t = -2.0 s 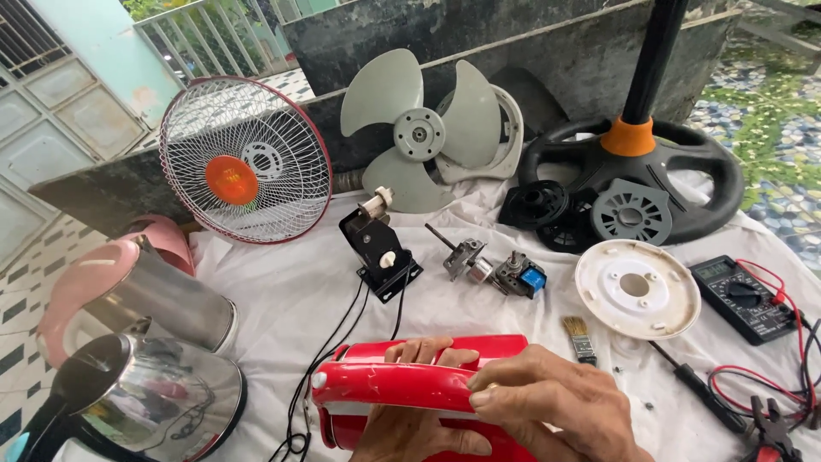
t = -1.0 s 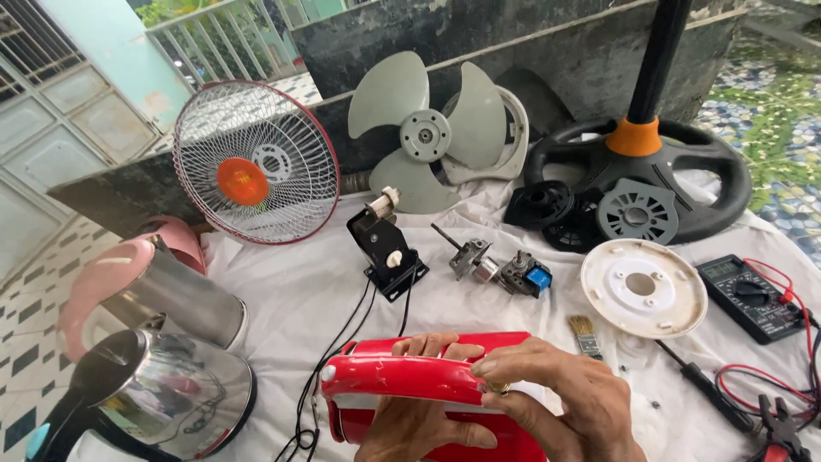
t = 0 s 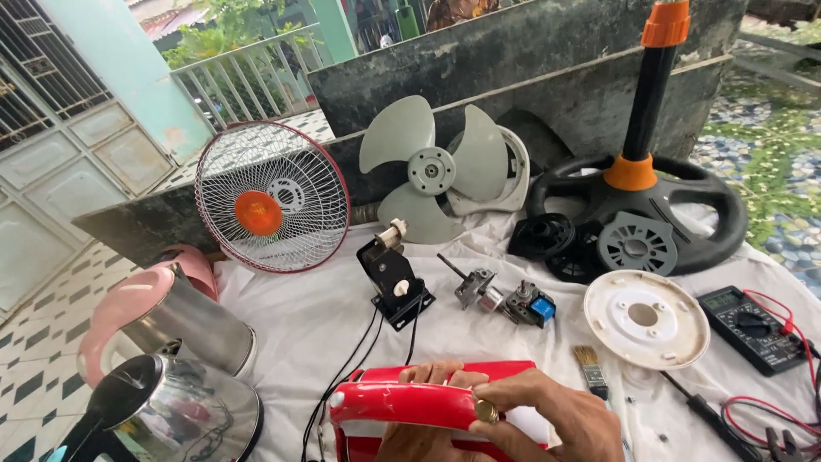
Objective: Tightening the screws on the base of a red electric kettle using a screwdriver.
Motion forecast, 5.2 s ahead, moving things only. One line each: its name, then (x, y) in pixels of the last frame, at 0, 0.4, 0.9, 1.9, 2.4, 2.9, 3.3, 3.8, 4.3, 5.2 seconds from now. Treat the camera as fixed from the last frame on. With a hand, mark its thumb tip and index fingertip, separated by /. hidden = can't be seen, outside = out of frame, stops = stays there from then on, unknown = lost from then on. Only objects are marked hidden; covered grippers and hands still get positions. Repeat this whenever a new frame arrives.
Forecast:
screwdriver with brass end cap: (486, 411) (481, 410) (485, 422) (479, 418) (473, 420) hidden hidden hidden (492, 431) (504, 433)
left hand: (474, 412)/(459, 390) (482, 453)/(463, 386) (436, 395)/(441, 379) (507, 443)/(469, 405) unknown
right hand: (477, 422)/(485, 392) (473, 421)/(478, 398) (478, 429)/(478, 409) (480, 425)/(464, 406) (474, 427)/(461, 404) (476, 440)/(462, 414) (474, 458)/(458, 415) (479, 440)/(469, 410) (481, 448)/(467, 416) (496, 440)/(482, 406)

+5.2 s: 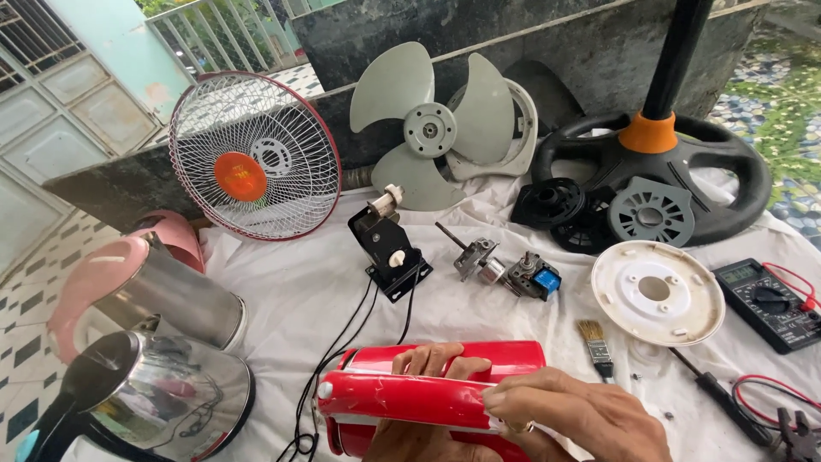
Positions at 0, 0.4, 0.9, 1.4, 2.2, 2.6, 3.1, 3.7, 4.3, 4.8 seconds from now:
screwdriver with brass end cap: (518, 425) (516, 430) (509, 433) (503, 438) (499, 430) (496, 433) (491, 437) (501, 436) (501, 429) (538, 447)
left hand: (506, 428)/(484, 361) (505, 427)/(483, 363) (507, 424)/(483, 366) (505, 428)/(482, 365) (501, 426)/(483, 367) (498, 419)/(482, 365) (499, 422)/(482, 367) (505, 436)/(483, 369) (502, 428)/(481, 363) (508, 457)/(480, 369)
right hand: (508, 432)/(493, 395) (487, 443)/(505, 405) (467, 435)/(498, 414) (467, 437)/(491, 417) (460, 434)/(488, 410) (461, 442)/(474, 415) (456, 436)/(477, 434) (489, 433)/(476, 413) (456, 418)/(494, 406) (500, 457)/(527, 416)

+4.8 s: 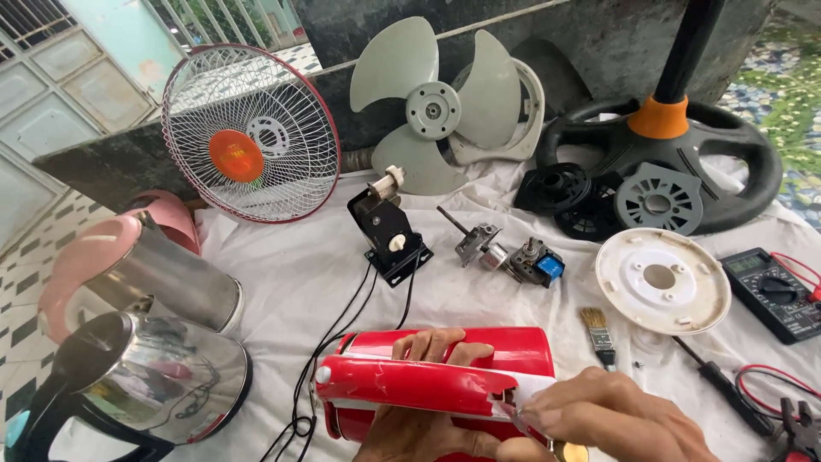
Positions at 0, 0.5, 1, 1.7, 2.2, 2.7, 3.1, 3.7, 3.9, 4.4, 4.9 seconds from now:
screwdriver with brass end cap: (554, 441) (523, 421) (519, 445) (508, 430) (507, 426) (506, 415) (506, 414) (491, 400) (489, 413) (497, 418) (505, 415)
left hand: (515, 448)/(486, 357) (515, 423)/(485, 364) (515, 426)/(483, 361) (516, 430)/(482, 359) (509, 428)/(484, 355) (509, 443)/(484, 355) (511, 446)/(483, 356) (513, 431)/(485, 355) (510, 425)/(482, 352) (511, 426)/(481, 356) (510, 437)/(483, 354)
right hand: (513, 451)/(543, 409) (470, 422)/(511, 392) (467, 434)/(514, 445) (456, 435)/(495, 413) (457, 408)/(499, 398) (466, 420)/(502, 384) (480, 422)/(491, 390) (470, 419)/(492, 373) (476, 425)/(490, 384) (500, 424)/(487, 395) (507, 424)/(496, 396)

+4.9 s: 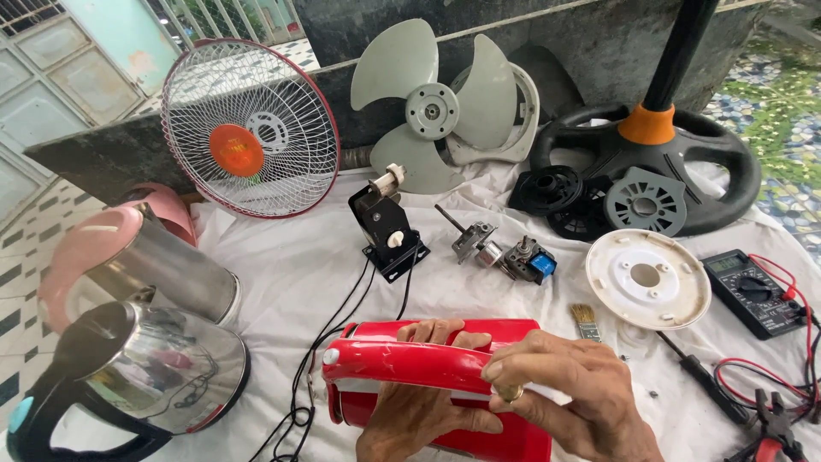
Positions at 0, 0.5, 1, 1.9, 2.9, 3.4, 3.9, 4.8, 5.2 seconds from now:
screwdriver with brass end cap: (508, 390) (519, 382) (497, 395) (508, 388) (485, 404) (502, 389) (512, 389) (513, 435) (512, 411)
left hand: (507, 420)/(482, 343) (505, 427)/(485, 341) (512, 410)/(480, 344) (513, 420)/(484, 346) (499, 388)/(480, 340) (508, 422)/(482, 341) (516, 417)/(483, 342) (495, 388)/(485, 342) (513, 423)/(486, 344)
right hand: (510, 399)/(500, 374) (519, 396)/(507, 370) (485, 409)/(485, 373) (512, 397)/(496, 364) (464, 403)/(469, 373) (487, 397)/(495, 362) (504, 402)/(497, 366) (510, 442)/(472, 407) (503, 411)/(492, 385)

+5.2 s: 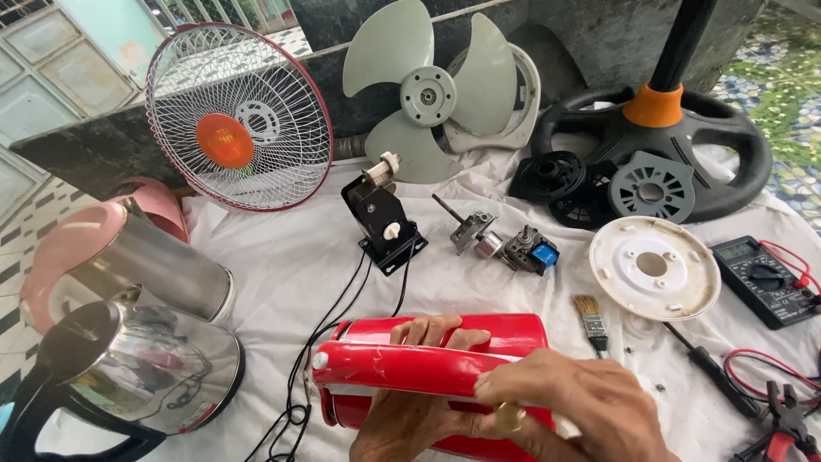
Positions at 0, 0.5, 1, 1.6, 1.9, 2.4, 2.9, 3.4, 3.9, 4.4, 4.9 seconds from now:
screwdriver with brass end cap: (508, 416) (507, 401) (520, 424) (510, 402) (521, 410) (502, 396) (495, 427) (503, 414) (488, 422) (556, 414) (525, 403)
left hand: (511, 422)/(482, 340) (508, 404)/(482, 338) (515, 417)/(478, 339) (509, 405)/(479, 338) (510, 421)/(480, 340) (508, 403)/(481, 337) (502, 404)/(484, 342) (500, 389)/(485, 338) (505, 402)/(489, 343) (509, 425)/(483, 341) (510, 408)/(484, 340)
right hand: (498, 416)/(487, 387) (469, 415)/(501, 373) (517, 433)/(481, 406) (469, 416)/(496, 371) (502, 418)/(479, 388) (467, 403)/(492, 380) (504, 425)/(474, 407) (481, 419)/(476, 384) (477, 416)/(476, 409) (505, 413)/(524, 385) (476, 409)/(501, 380)

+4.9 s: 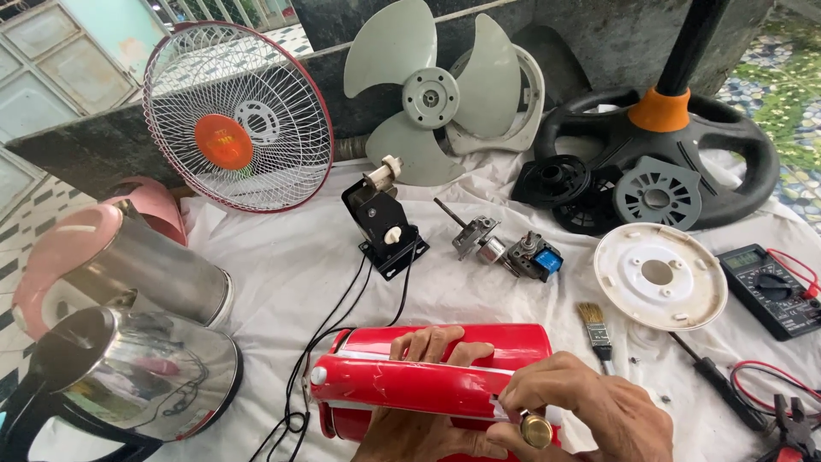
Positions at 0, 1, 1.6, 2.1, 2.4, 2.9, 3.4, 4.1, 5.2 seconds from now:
screwdriver with brass end cap: (532, 426) (525, 448) (526, 460) (512, 444) (501, 424) (545, 447) (523, 434) (511, 440) (566, 457)
left hand: (514, 424)/(487, 352) (518, 436)/(488, 355) (513, 444)/(485, 353) (508, 442)/(488, 356) (513, 421)/(484, 349) (508, 441)/(486, 352) (514, 436)/(483, 351) (507, 415)/(484, 351) (516, 446)/(487, 355)
right hand: (481, 431)/(507, 401) (483, 428)/(503, 429) (491, 453)/(491, 436) outside/(477, 416) (470, 430)/(490, 394) (489, 456)/(493, 406) (489, 445)/(504, 424) (477, 446)/(492, 419) (505, 447)/(518, 425)

